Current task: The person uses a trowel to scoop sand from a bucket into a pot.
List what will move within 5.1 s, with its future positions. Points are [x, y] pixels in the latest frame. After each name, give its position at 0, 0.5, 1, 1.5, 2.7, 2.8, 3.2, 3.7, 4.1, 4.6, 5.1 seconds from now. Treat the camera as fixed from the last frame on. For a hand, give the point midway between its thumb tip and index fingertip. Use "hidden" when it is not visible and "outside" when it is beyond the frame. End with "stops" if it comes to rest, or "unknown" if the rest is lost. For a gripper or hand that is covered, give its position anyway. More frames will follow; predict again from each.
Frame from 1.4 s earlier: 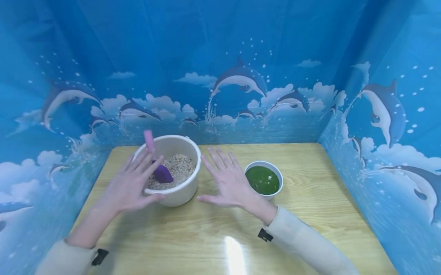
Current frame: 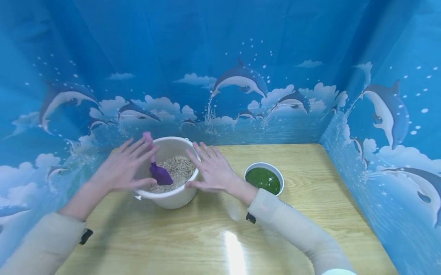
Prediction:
left hand: [156, 164] [160, 158] [159, 153] [158, 157] [155, 166] [154, 167] [151, 166] [148, 166] [149, 166] [149, 166] [148, 162]

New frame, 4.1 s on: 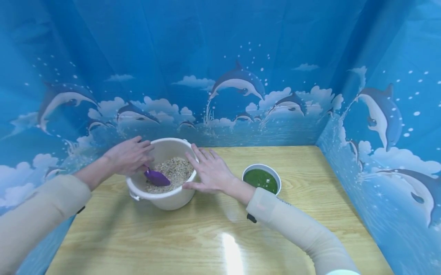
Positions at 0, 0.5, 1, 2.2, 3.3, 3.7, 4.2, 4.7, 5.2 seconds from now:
purple trowel with pink handle: [151, 174] [151, 173] [152, 169] [154, 167] [150, 169] [152, 167] [154, 163] [158, 159] [160, 157]
left hand: [148, 167] [147, 167] [146, 163] [151, 159] [144, 163] [141, 156] [144, 152] [147, 146] [153, 148]

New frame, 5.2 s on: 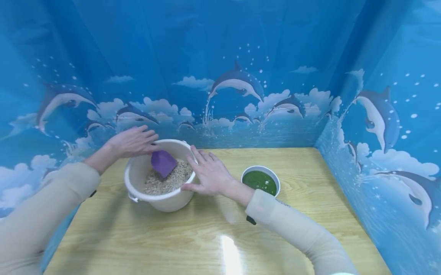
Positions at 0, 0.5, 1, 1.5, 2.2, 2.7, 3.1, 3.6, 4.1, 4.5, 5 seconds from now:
purple trowel with pink handle: [158, 158] [160, 158] [164, 159] [163, 158] [164, 158] [167, 162] [168, 164] [169, 166] [169, 168] [171, 171] [172, 172]
left hand: [152, 149] [156, 151] [158, 152] [158, 151] [159, 151] [162, 154] [165, 158] [167, 162] [167, 163] [170, 166] [170, 169]

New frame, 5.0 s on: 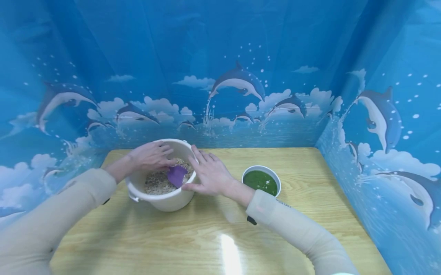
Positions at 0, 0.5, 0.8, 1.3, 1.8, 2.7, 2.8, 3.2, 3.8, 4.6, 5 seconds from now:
purple trowel with pink handle: [172, 172] [173, 174] [172, 174] [169, 172] [165, 169] [157, 168] [156, 168] [154, 169] [156, 167] [161, 163] [168, 161]
left hand: [170, 169] [170, 171] [168, 171] [163, 168] [157, 166] [147, 166] [147, 166] [145, 167] [146, 166] [151, 162] [158, 160]

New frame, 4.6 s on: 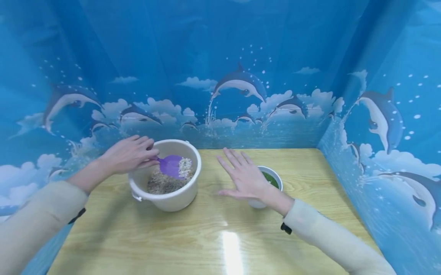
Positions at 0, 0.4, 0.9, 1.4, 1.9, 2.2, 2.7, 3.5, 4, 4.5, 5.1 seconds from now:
purple trowel with pink handle: [164, 163] [170, 161] [180, 162] [192, 163] [198, 161] [204, 162] [216, 162] [232, 164] [240, 166] [243, 170] [244, 173]
left hand: [154, 162] [160, 160] [170, 159] [183, 160] [189, 158] [196, 158] [208, 158] [225, 159] [234, 161] [239, 165] [241, 168]
right hand: [217, 174] [231, 176] [244, 180] [254, 182] [258, 183] [261, 183] [263, 183] stops

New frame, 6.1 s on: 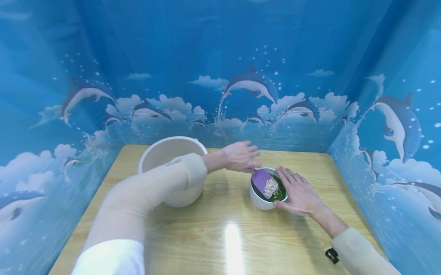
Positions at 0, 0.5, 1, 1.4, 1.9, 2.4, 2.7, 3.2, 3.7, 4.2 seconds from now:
purple trowel with pink handle: [256, 175] [256, 174] [254, 171] [252, 170] [251, 168] [250, 165] [246, 164] [237, 161] [229, 158] [215, 152]
left hand: [255, 171] [256, 170] [254, 168] [251, 167] [249, 164] [247, 161] [244, 159] [232, 157] [222, 153] [206, 146]

